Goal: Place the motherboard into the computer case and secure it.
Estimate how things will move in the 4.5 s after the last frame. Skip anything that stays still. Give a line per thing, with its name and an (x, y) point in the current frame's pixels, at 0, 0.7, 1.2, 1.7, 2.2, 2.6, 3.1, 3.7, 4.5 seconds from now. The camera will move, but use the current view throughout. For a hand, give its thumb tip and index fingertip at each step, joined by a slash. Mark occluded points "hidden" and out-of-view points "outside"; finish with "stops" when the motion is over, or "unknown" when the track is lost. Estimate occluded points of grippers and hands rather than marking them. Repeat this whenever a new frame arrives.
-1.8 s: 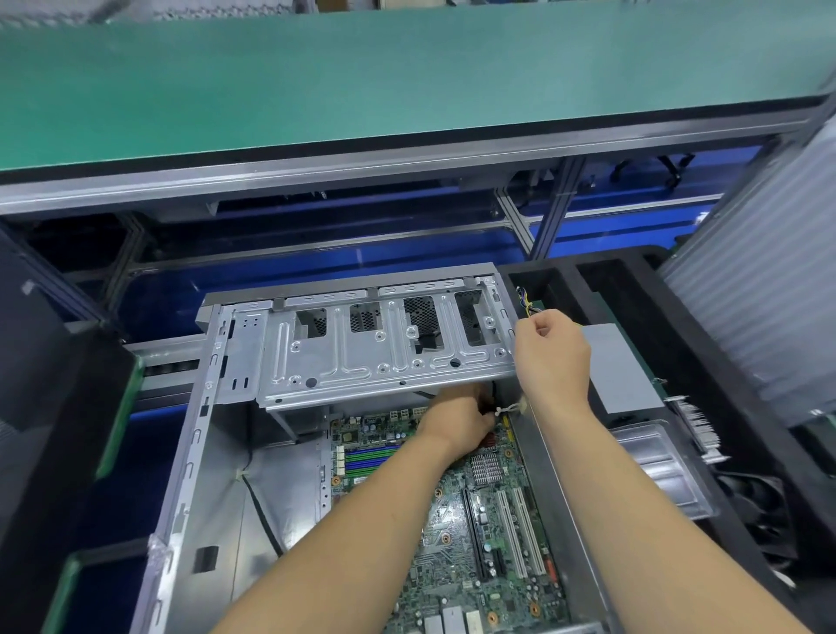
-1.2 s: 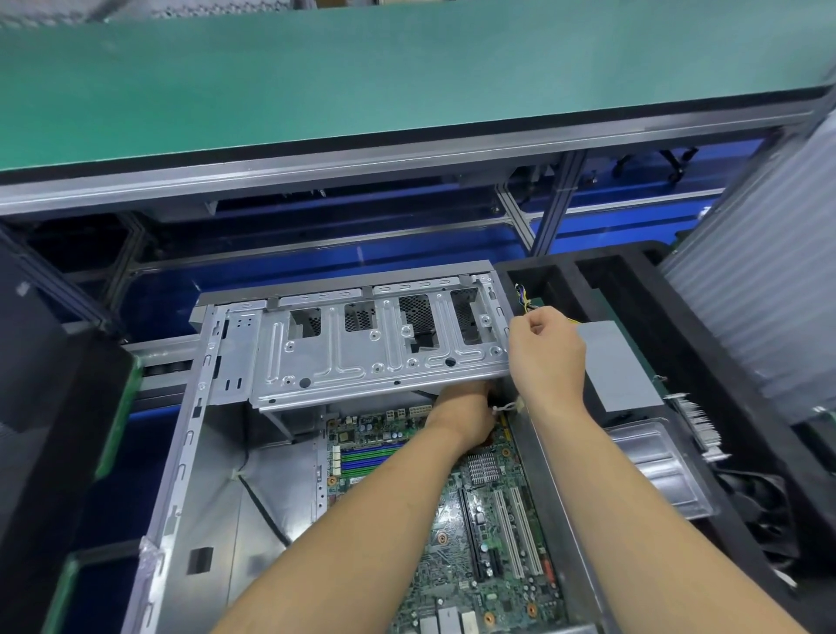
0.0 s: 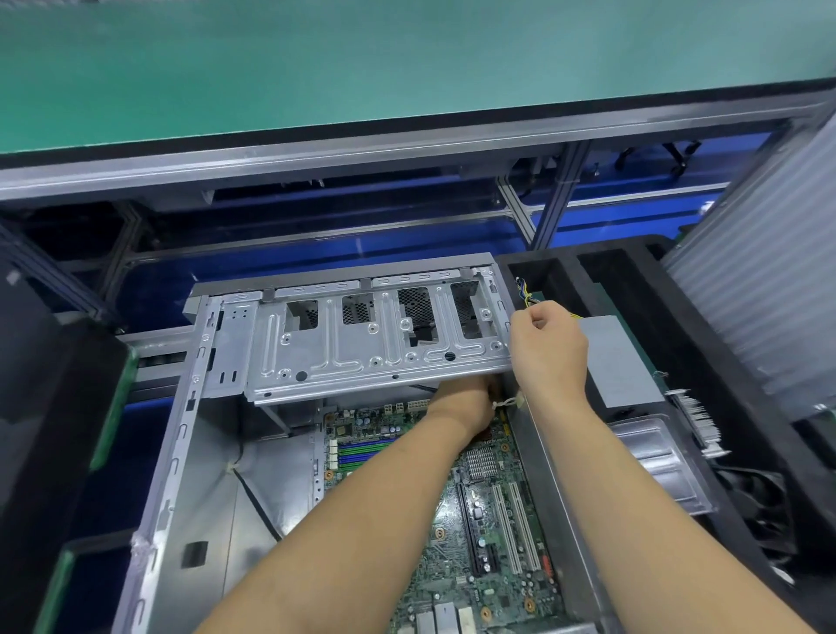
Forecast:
black cable bundle with yellow connector: (496, 392) (490, 393) (487, 404) (481, 411) (478, 417) (482, 395) (491, 395) stops
left hand: (478, 403)/(490, 396) (476, 394)/(485, 396) (480, 388)/(481, 392) (477, 391)/(474, 387) (490, 398)/(485, 391) (484, 400)/(490, 393) (478, 405)/(497, 400) stops

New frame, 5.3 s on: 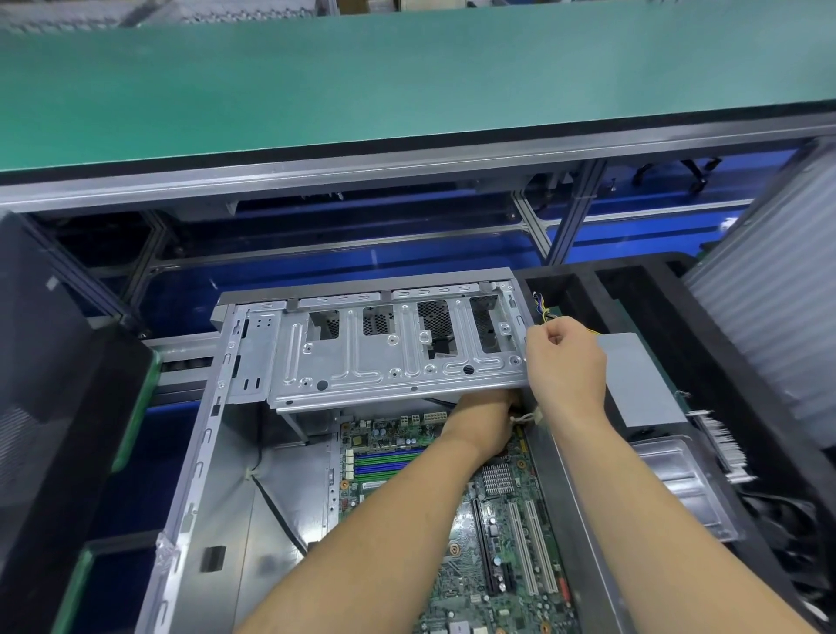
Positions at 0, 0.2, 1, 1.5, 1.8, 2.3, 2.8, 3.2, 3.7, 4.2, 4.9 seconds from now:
black cable bundle with yellow connector: (513, 412) (512, 411) (512, 409) (510, 408) (515, 411) (515, 408) (513, 408) (506, 414) (500, 427) (501, 426) (517, 411)
left hand: (495, 417)/(514, 409) (493, 418)/(514, 409) (500, 412)/(520, 413) (500, 411)/(517, 415) (495, 418)/(515, 410) (494, 418)/(510, 411) (494, 416)/(515, 408) (497, 411)/(506, 408) (480, 413)/(482, 407) (487, 401)/(482, 402) (515, 418)/(515, 407)

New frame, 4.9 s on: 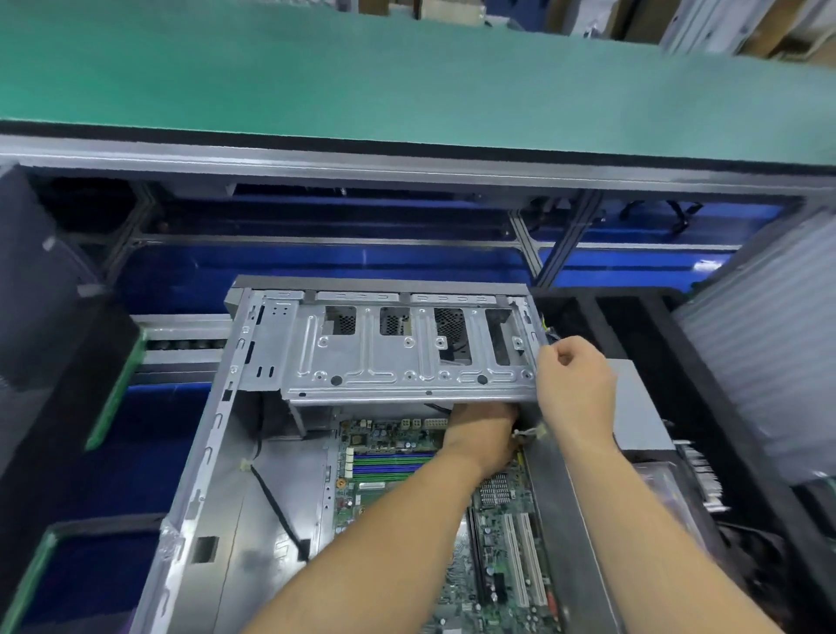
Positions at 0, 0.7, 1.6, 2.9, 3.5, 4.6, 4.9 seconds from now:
black cable bundle with yellow connector: (517, 425) (515, 425) (514, 425) (510, 424) (513, 425) (494, 457) (497, 467)
left hand: (516, 431)/(516, 421) (511, 432)/(515, 428) (515, 436)/(517, 417) (491, 429)/(511, 416) (508, 431)/(512, 422) (503, 426)/(512, 417) (500, 426)/(509, 423)

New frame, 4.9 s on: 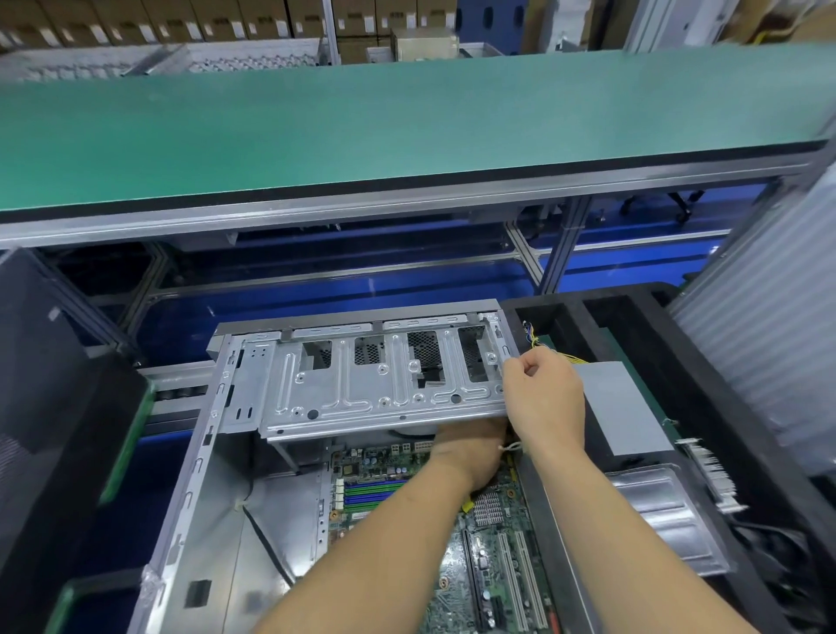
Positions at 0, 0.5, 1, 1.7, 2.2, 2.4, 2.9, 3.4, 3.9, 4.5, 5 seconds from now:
black cable bundle with yellow connector: (491, 485) (483, 468) (461, 431) (431, 433) (453, 431) (465, 444) (487, 429) (499, 438) stops
left hand: (490, 443)/(499, 438) (488, 405)/(495, 400) (446, 411)/(460, 432) (368, 433)/(375, 425) (446, 448)/(437, 439) (483, 458)/(482, 441) (479, 450)/(486, 438) (495, 445)/(504, 442) (478, 441)/(499, 429) (487, 448)/(499, 443) (482, 443)/(496, 434)

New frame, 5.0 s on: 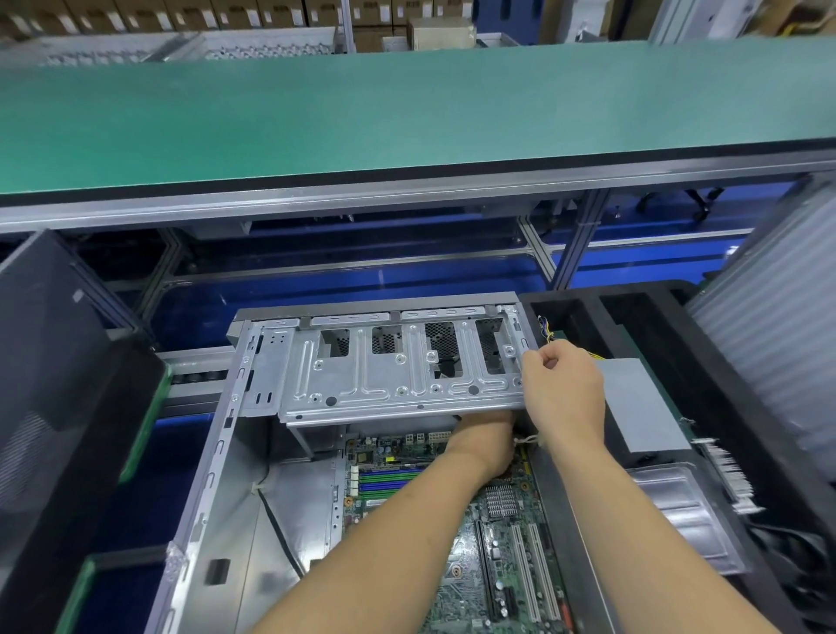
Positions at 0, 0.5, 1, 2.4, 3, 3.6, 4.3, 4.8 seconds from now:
black cable bundle with yellow connector: (516, 429) (517, 429) (517, 429) (516, 431) (486, 420) (432, 445) (459, 439) (456, 441)
left hand: (496, 435)/(509, 427) (497, 436)/(509, 435) (504, 433)/(515, 429) (499, 438)/(513, 436) (465, 455)/(498, 425) (426, 471)/(424, 454) (441, 461)/(455, 470) (429, 449)/(435, 458)
right hand: (533, 355)/(530, 371) (533, 355)/(531, 370) (534, 355)/(531, 371) (534, 356)/(531, 372) (535, 354)/(532, 372) (450, 432)/(459, 445) (482, 444)/(469, 454) (475, 464)/(464, 458)

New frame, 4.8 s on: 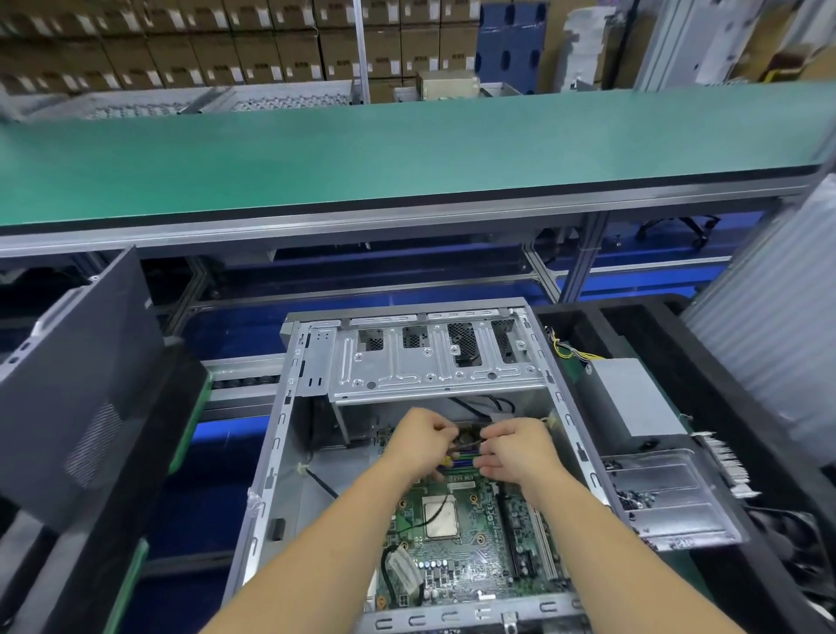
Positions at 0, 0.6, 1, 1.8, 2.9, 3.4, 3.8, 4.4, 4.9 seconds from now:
black cable bundle with yellow connector: (475, 425) (479, 435) (487, 429) (515, 431) (523, 428) stops
left hand: (452, 431)/(457, 440) (423, 434)/(419, 435) (484, 426)/(495, 431) (512, 454)/(511, 450) (535, 445)/(524, 444) (540, 439)/(529, 432) stops
right hand: (492, 444)/(483, 439) (481, 452)/(475, 446) (490, 440)/(477, 433) (555, 348)/(545, 356) (563, 365)/(554, 374) stops

